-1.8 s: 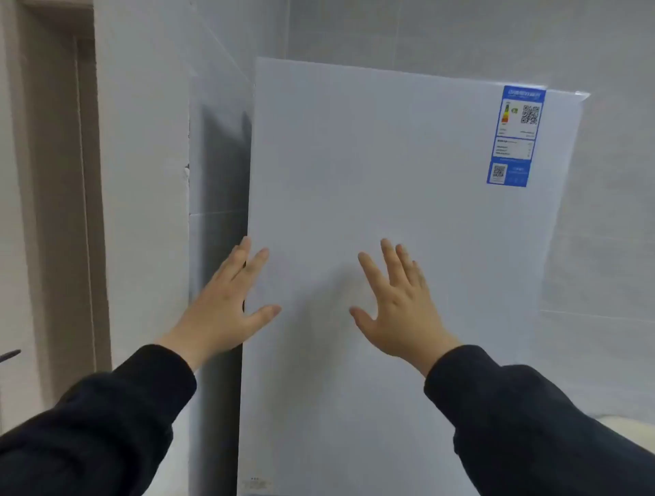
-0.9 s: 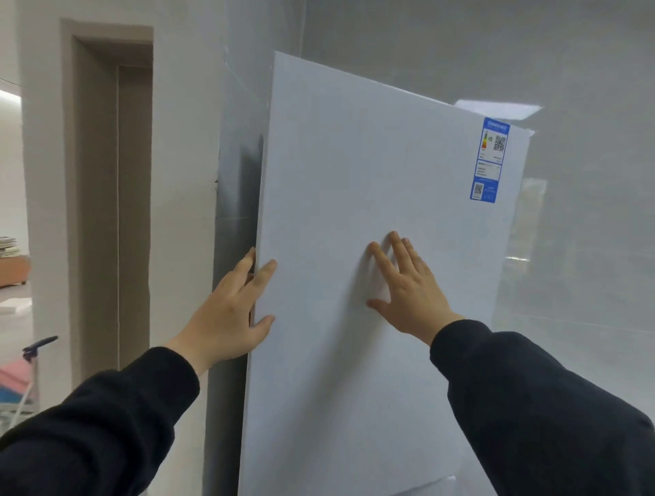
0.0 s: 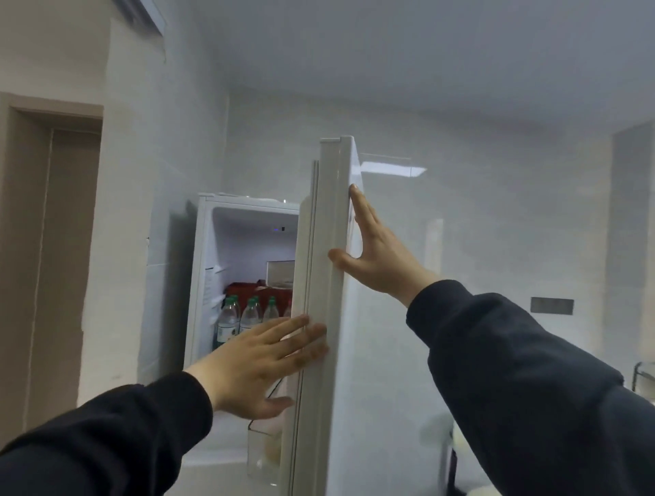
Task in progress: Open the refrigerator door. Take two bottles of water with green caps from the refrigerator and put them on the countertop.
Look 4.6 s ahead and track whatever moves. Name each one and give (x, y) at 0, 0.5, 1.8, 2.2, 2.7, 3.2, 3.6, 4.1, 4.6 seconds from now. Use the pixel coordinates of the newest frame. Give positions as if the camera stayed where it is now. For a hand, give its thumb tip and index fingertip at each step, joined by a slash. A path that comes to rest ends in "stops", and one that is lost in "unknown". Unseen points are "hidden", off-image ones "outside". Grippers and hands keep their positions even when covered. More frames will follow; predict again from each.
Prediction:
white refrigerator door: (325, 332) (394, 345) (430, 324) stops
green-capped water bottle: (227, 323) (227, 323) (227, 323) (227, 323) (227, 323) (232, 320) (231, 323) (231, 311) (252, 299)
green-capped water bottle: (250, 321) (250, 321) (250, 321) (250, 321) (250, 321) (248, 327) (251, 328) (259, 310) (287, 310)
left hand: (292, 397)/(322, 337) (406, 400)/(442, 352) (184, 260)/(166, 215) (209, 272)/(200, 240) (239, 287)/(226, 273) (238, 315)/(231, 297) (239, 316)/(237, 306) (238, 300)/(233, 287) (271, 289)/(271, 272)
right hand: (331, 248)/(353, 186) (451, 260)/(466, 197) (300, 270)/(315, 229) (262, 278)/(277, 250) (256, 297)/(272, 282) (243, 319)/(255, 308) (244, 322)/(258, 307) (255, 303)/(265, 282) (287, 294)/(303, 273)

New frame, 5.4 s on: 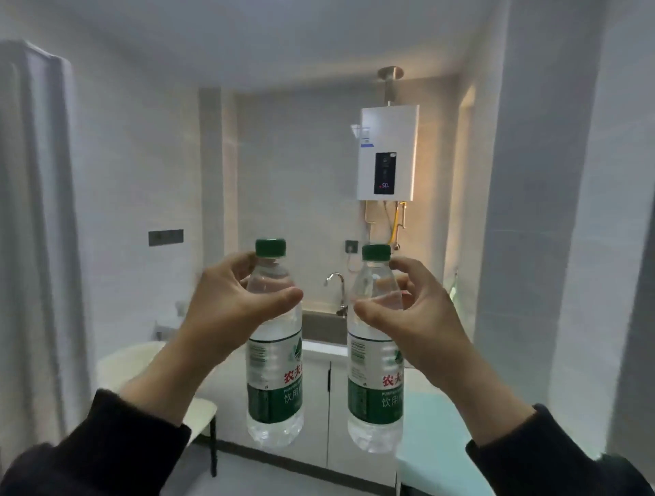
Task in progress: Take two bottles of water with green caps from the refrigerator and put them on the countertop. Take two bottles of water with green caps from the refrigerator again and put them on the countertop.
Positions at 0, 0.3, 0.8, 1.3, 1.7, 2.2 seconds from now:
green-capped water bottle: (273, 345) (396, 337) (424, 340) (428, 369) (427, 371) (422, 346)
green-capped water bottle: (376, 350) (461, 345) (466, 345) (456, 376) (455, 379) (445, 351)
left hand: (309, 303)/(286, 266) (413, 315)/(403, 295) (437, 335)/(432, 324) (438, 366)/(431, 356) (438, 369)/(431, 356) (405, 298)/(391, 273)
right hand: (352, 307)/(374, 262) (441, 322)/(462, 291) (461, 341)/(472, 326) (448, 374)/(456, 361) (445, 378)/(457, 365) (436, 299)/(449, 286)

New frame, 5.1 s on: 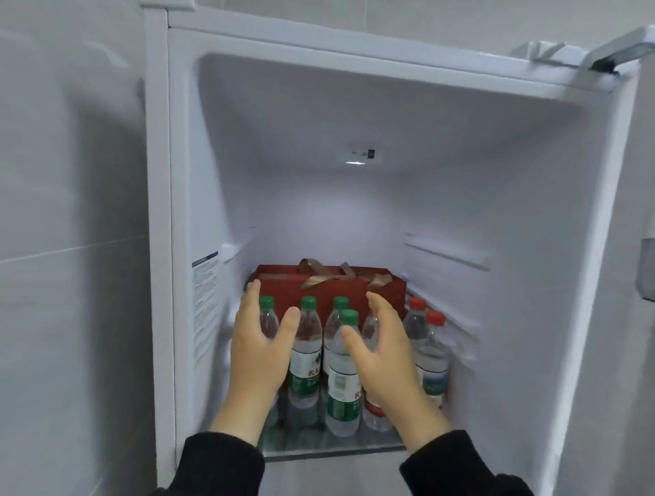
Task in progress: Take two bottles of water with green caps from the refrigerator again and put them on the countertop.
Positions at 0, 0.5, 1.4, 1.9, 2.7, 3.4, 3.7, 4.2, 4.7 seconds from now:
green-capped water bottle: (267, 332) (268, 347) (278, 345) (345, 321) hidden hidden hidden hidden hidden
green-capped water bottle: (345, 376) (343, 370) (340, 364) (425, 351) hidden hidden hidden hidden hidden
left hand: (297, 306)/(258, 274) (286, 318)/(252, 300) (301, 337)/(282, 323) (371, 321)/(350, 304) unknown
right hand: (343, 325)/(366, 286) (329, 327)/(356, 298) (316, 358)/(344, 319) (386, 336)/(425, 297) unknown

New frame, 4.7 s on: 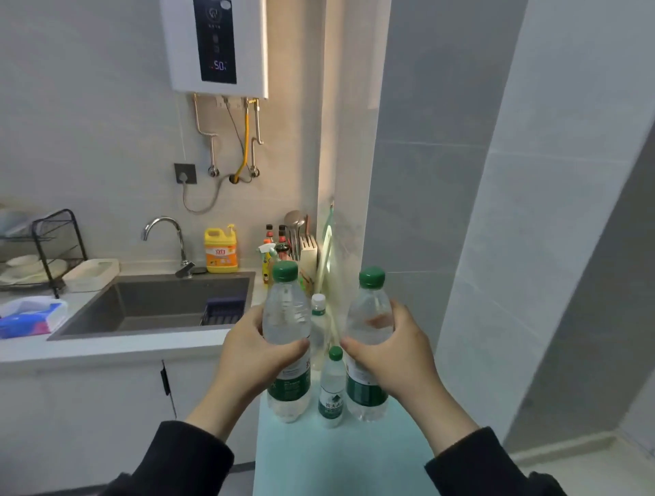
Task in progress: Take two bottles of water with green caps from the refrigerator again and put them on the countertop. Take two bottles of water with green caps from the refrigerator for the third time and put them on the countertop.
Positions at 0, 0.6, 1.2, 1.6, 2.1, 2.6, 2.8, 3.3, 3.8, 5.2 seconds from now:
green-capped water bottle: (288, 343) (288, 411) (292, 412) (293, 419) stops
green-capped water bottle: (368, 345) (335, 410) (332, 415) (332, 420) stops
left hand: (309, 347)/(292, 313) (301, 411)/(287, 388) (306, 415)/(292, 380) (239, 316)/(201, 260) outside unknown
right hand: (339, 337)/(367, 308) (315, 410)/(337, 382) (314, 415)/(334, 385) (284, 305)/(319, 262) (24, 280)/(95, 181) unknown

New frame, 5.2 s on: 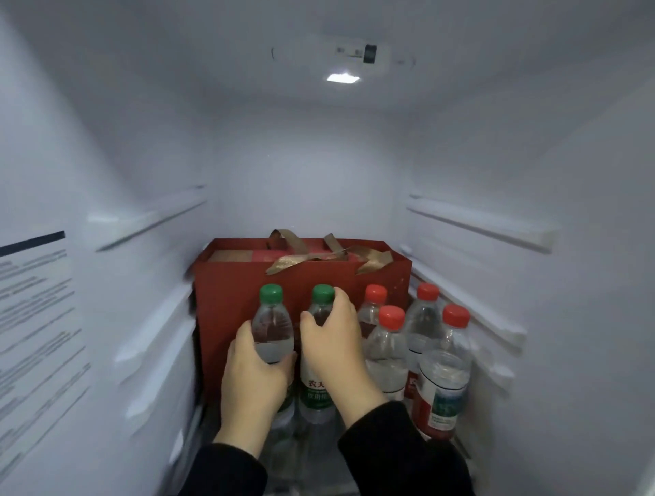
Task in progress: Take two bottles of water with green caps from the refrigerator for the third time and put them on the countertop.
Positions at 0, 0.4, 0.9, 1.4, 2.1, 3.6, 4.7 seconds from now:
green-capped water bottle: (273, 353) (242, 354) (219, 323) (324, 327) hidden hidden hidden
green-capped water bottle: (318, 356) (320, 352) (322, 322) (593, 439) hidden hidden hidden
left hand: (293, 346)/(267, 326) (267, 360)/(237, 340) (248, 331)/(223, 312) (374, 352)/(331, 297) unknown
right hand: (304, 309)/(331, 283) (292, 351)/(338, 315) (291, 331)/(325, 286) (488, 411)/(647, 297) unknown

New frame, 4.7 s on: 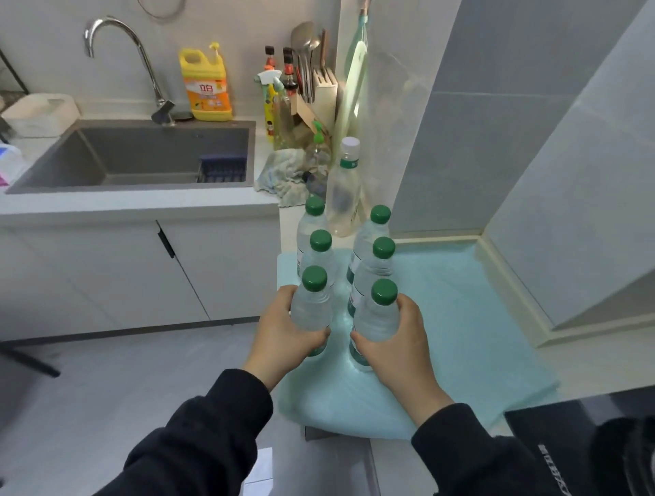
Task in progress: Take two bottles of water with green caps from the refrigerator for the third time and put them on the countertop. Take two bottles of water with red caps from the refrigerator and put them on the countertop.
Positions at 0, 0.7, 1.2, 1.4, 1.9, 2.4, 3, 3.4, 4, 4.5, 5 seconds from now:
left hand: (328, 330)/(312, 294) (321, 311)/(289, 236) unknown
right hand: (349, 335)/(381, 301) (361, 310)/(399, 263) outside unknown

